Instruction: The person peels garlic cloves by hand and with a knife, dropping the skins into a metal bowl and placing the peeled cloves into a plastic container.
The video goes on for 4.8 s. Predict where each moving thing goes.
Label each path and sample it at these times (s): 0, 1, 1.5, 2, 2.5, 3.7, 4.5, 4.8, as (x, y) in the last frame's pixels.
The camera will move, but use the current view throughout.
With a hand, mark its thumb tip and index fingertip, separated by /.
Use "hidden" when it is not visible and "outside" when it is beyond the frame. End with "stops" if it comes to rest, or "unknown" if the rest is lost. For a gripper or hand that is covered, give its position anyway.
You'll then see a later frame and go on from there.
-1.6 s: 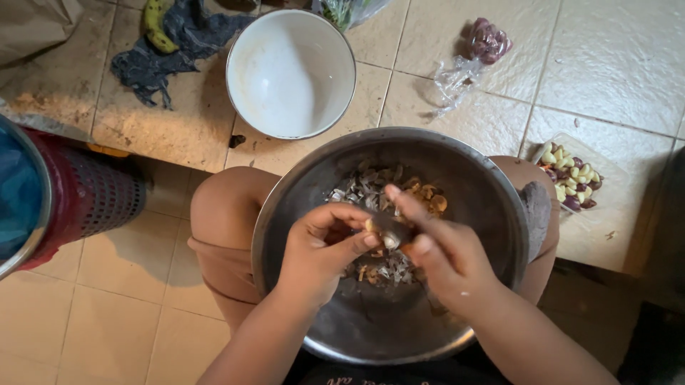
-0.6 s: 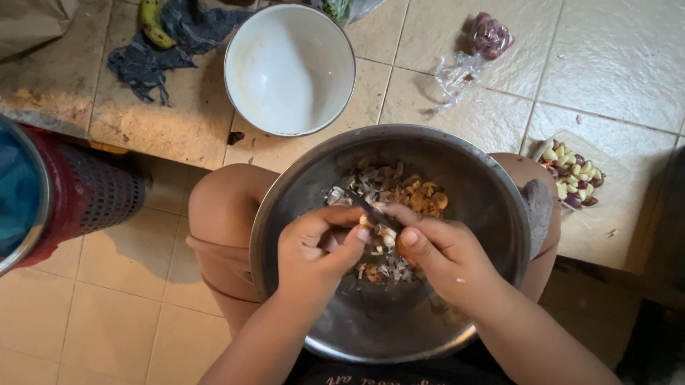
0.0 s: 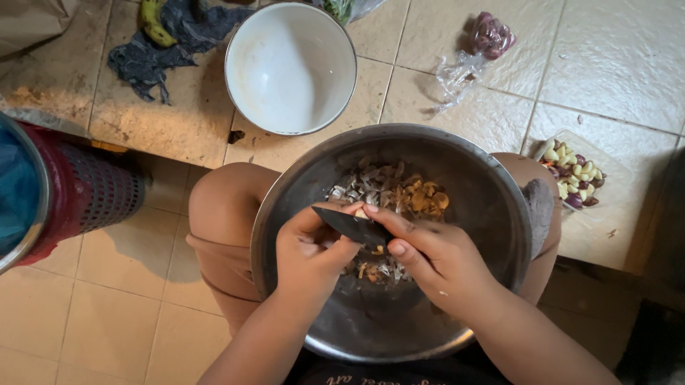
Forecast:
dark-bladed knife with wooden handle: (364, 231) (362, 226) (400, 219) (425, 214) (363, 234) (406, 211) (434, 205) (435, 208)
garlic clove: (362, 214) (361, 209) (357, 210) (363, 220) (357, 213) (358, 211) (380, 222) (379, 224)
left hand: (359, 230)/(359, 211) (357, 224)/(350, 197) (355, 219)/(356, 207) (359, 227)/(356, 217) (351, 228)/(342, 213) (344, 211)/(362, 198) (372, 226)/(381, 219) (364, 220)/(374, 227)
right hand: (390, 246)/(373, 209) (392, 240)/(377, 205) (413, 230)/(394, 200) (401, 237)/(399, 204) (381, 250)/(381, 195) (419, 220)/(401, 183) (403, 230)/(399, 225) (403, 232)/(391, 210)

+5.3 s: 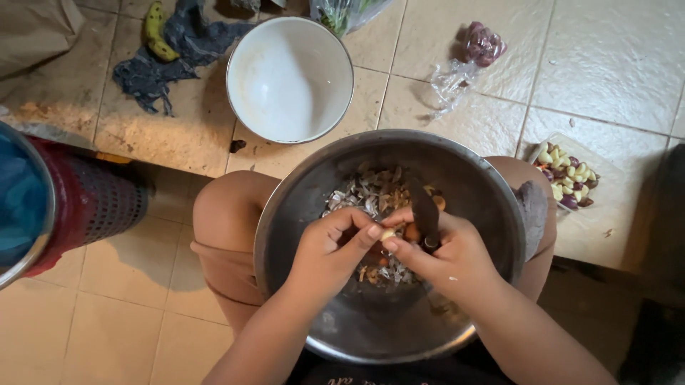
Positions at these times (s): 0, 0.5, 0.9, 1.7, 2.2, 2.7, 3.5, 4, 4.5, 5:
dark-bladed knife with wooden handle: (426, 216) outside (592, 172) (466, 153) (405, 181) (407, 182) (407, 217) (425, 211) (420, 214) (441, 212)
garlic clove: (387, 234) (657, 170) hidden hidden hidden hidden hidden hidden hidden hidden
garlic clove: hidden hidden hidden hidden hidden hidden hidden hidden (385, 225) (365, 215)
left hand: (377, 227)/(377, 239) (384, 240)/(361, 247) (393, 246)/(395, 220) (396, 290)/(391, 285) outside (380, 374)/(376, 358) (345, 249)/(342, 250) (363, 250)/(359, 235) (383, 236)/(374, 225) (361, 213)/(359, 202)
right hand: (391, 243)/(391, 226) (665, 189)/(666, 179) (567, 173)/(571, 175) (437, 181)/(428, 195) (387, 212)/(375, 217) (385, 220)/(378, 219) (385, 241)/(378, 244) (398, 226)/(393, 224) (390, 234)/(387, 219) (405, 229)/(395, 217)

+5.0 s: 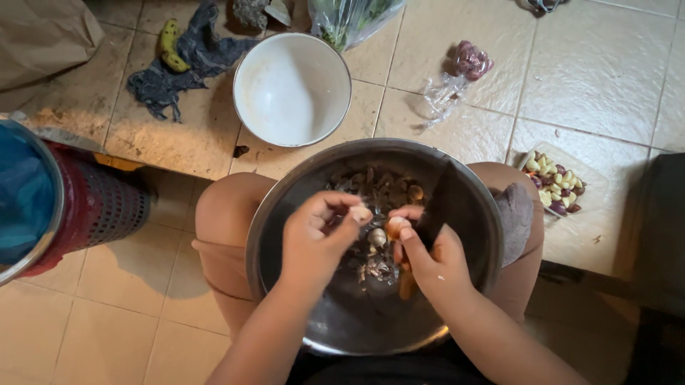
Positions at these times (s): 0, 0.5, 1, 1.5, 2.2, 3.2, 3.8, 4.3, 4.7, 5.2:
dark-bladed knife with wooden handle: (433, 214) (363, 244) (375, 235) (368, 240) (371, 258) (379, 246) (381, 264) (413, 256) (429, 238) (424, 228)
garlic clove: (362, 215) (334, 192) (352, 207) (362, 223) (379, 242) (375, 226) (379, 225) (383, 243) (381, 246) (374, 238)
unpeeled orange-brown garlic piece: (396, 227) (382, 281) hidden hidden hidden hidden hidden hidden hidden hidden
left hand: (358, 213)/(357, 203) (325, 199)/(329, 189) (347, 214)/(353, 202) (359, 218)/(363, 220) (376, 237)/(375, 242) (363, 232)/(366, 228) (370, 257)/(372, 245) (384, 242)/(391, 243) (376, 236)/(381, 217) (372, 226)/(378, 229)
right hand: (399, 230)/(391, 220) (359, 297)/(356, 269) (396, 248)/(385, 227) (381, 253)/(394, 225) (377, 269)/(386, 221) (391, 254)/(394, 213) (388, 273)/(392, 218) (396, 269)/(398, 228) (391, 258)/(394, 240) (390, 243)/(389, 237)

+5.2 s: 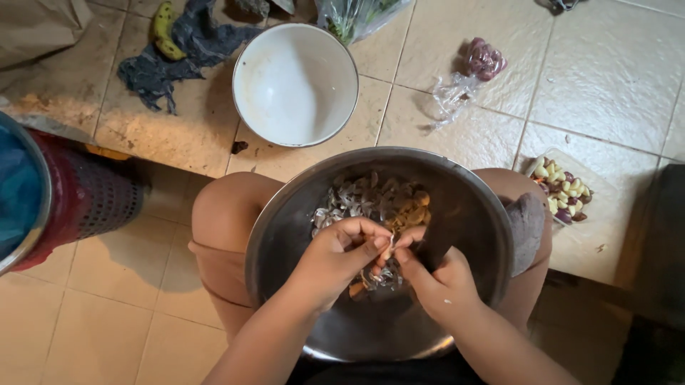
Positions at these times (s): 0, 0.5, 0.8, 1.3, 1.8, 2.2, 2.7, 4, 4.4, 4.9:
dark-bladed knife with wooden handle: (437, 241) (448, 235) (453, 234) (450, 233) (424, 244) (380, 241) (383, 236) (401, 233) (441, 231) (383, 240)
garlic clove: (385, 250) (389, 261) (389, 261) (386, 252) (388, 238) (375, 223) stops
left hand: (384, 239)/(390, 242) (388, 249)/(389, 249) (385, 249)/(377, 252) (380, 245)/(376, 245) (385, 242)/(391, 226) (362, 221)/(370, 217) (362, 225)/(367, 217) (359, 220)/(369, 213) stops
right hand: (401, 255)/(400, 248) (415, 246)/(417, 238) (414, 246)/(417, 240) (411, 244)/(411, 238) (392, 265)/(407, 231) (393, 259)/(403, 224) (396, 256)/(407, 216) (412, 252)/(400, 221) (406, 243)/(403, 240) (396, 258)/(399, 206)

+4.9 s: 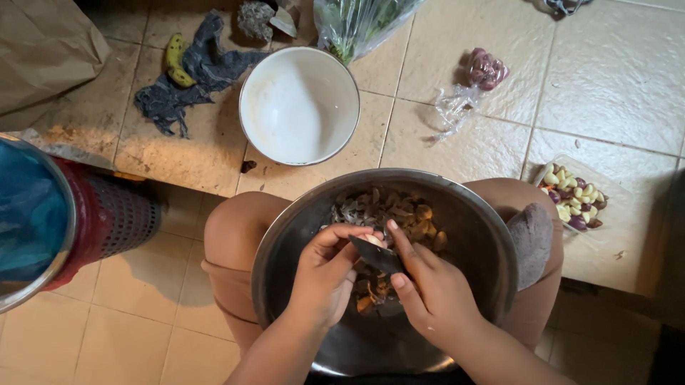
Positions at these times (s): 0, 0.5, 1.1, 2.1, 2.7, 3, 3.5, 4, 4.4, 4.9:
dark-bladed knife with wooden handle: (381, 258) (379, 256) (375, 255) (392, 253) (378, 271) (379, 260) (441, 259) (457, 243) (455, 241) (457, 252)
garlic clove: (371, 240) (367, 236) (368, 235) (371, 234) (376, 244) (379, 240) (384, 249) (380, 248) (394, 262) (396, 259)
left hand: (356, 240)/(365, 232) (352, 237)/(360, 229) (355, 238)/(362, 229) (369, 244)/(374, 219) (365, 251)/(369, 241) (366, 252)/(363, 248) (373, 254)/(377, 247) (368, 243)/(377, 246) (390, 264)/(390, 257) (393, 268)/(392, 252)
right hand: (394, 276)/(395, 223) (394, 275)/(395, 226) (390, 275)/(395, 224) (404, 272)/(388, 241) (397, 287)/(397, 238) (399, 280)/(389, 245) (418, 267)/(410, 234) (411, 264)/(408, 259) stops

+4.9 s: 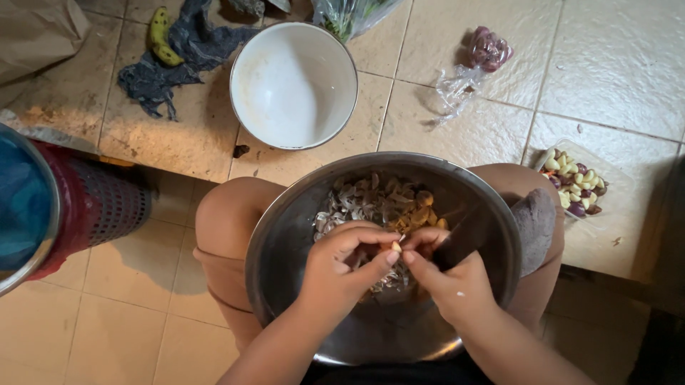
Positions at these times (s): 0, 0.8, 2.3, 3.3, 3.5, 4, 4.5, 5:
dark-bladed knife with wooden handle: (458, 241) (449, 264) (461, 239) (471, 231) (478, 228) (456, 237) (383, 243) (392, 240)
garlic clove: (396, 247) (396, 247) (393, 244) (391, 251) (385, 244) (385, 233) (355, 210) (349, 214)
left hand: (394, 257)/(393, 240) (398, 260)/(392, 240) (392, 251)/(386, 247) (386, 244)/(400, 230) (379, 235)/(392, 213) (378, 237)/(391, 218) (349, 218)/(356, 201) (341, 223)/(345, 210)
right hand: (408, 256)/(410, 247) (407, 258)/(408, 248) (410, 249)/(409, 243) (424, 250)/(420, 245) (429, 236)/(424, 241) (405, 249)/(409, 218) (396, 253)/(401, 246) (399, 247)/(409, 256)

